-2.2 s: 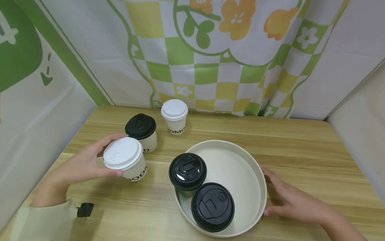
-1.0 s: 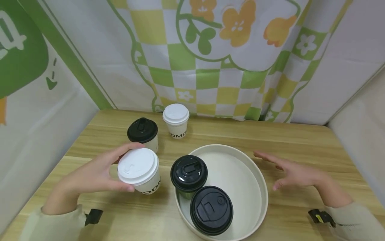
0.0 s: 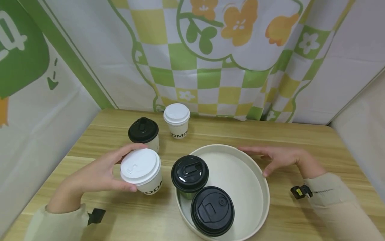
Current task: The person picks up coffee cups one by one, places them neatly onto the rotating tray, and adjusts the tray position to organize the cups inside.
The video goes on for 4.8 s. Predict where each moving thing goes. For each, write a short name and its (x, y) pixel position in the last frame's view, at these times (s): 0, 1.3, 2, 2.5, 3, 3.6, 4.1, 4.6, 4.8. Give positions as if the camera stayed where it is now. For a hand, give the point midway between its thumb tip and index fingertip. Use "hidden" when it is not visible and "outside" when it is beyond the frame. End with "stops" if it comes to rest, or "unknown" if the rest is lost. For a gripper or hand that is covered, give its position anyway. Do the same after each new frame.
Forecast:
right hand: (243, 160) (253, 173) (255, 179) (255, 185) (255, 190) (261, 171) (243, 151) (228, 149) (226, 149)

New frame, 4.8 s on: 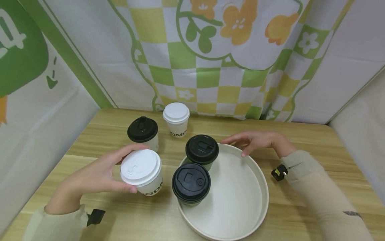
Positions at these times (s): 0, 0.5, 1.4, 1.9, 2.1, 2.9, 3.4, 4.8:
white paper cup with white lid: (143, 173) (144, 173) (145, 172) (145, 172) (146, 173) (151, 174) (160, 178) (194, 194)
left hand: (139, 167) (141, 167) (141, 167) (142, 167) (142, 168) (146, 170) (155, 175) (191, 193)
right hand: (225, 149) (226, 149) (239, 157) (242, 160) (243, 162) (247, 166) stops

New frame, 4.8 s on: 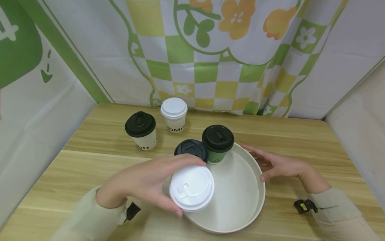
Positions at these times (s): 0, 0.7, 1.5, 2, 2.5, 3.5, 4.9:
white paper cup with white lid: (192, 188) (198, 198) (200, 199) (200, 198) (200, 195) stops
left hand: (189, 187) (195, 196) (197, 197) (196, 195) (179, 189) (161, 138) (145, 125)

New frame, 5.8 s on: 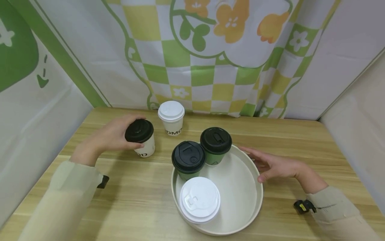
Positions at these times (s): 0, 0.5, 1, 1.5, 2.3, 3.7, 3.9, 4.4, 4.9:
white paper cup with black lid: (141, 138) (145, 141) (145, 142) (147, 142) (145, 143) (142, 148) (142, 150) (139, 156) (141, 163)
left hand: (141, 131) (145, 136) (146, 136) (147, 137) (146, 138) (144, 143) (143, 145) (142, 153) (143, 162)
right hand: (242, 162) (243, 163) (244, 167) (247, 170) (241, 159) (246, 170) (247, 172) (248, 174) (248, 176)

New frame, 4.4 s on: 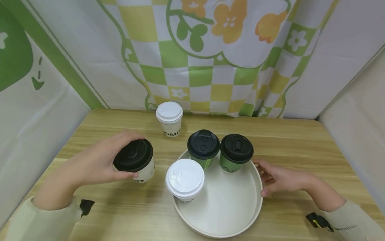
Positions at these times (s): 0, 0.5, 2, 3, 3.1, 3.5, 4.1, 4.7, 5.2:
white paper cup with black lid: (136, 161) (138, 168) (142, 176) (163, 190) (165, 191) (179, 194) (190, 195) (196, 198) (199, 201)
left hand: (139, 156) (141, 165) (146, 173) (165, 187) (168, 188) (181, 192) (192, 194) (196, 200) (199, 204)

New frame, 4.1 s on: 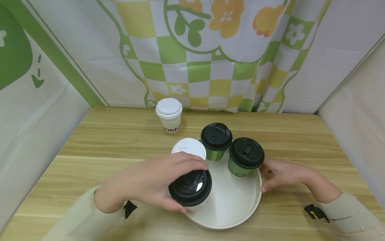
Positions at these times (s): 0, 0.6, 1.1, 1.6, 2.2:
white paper cup with black lid: (190, 188) (195, 191) (199, 195) stops
left hand: (192, 187) (196, 193) (199, 197) (201, 198) (196, 171)

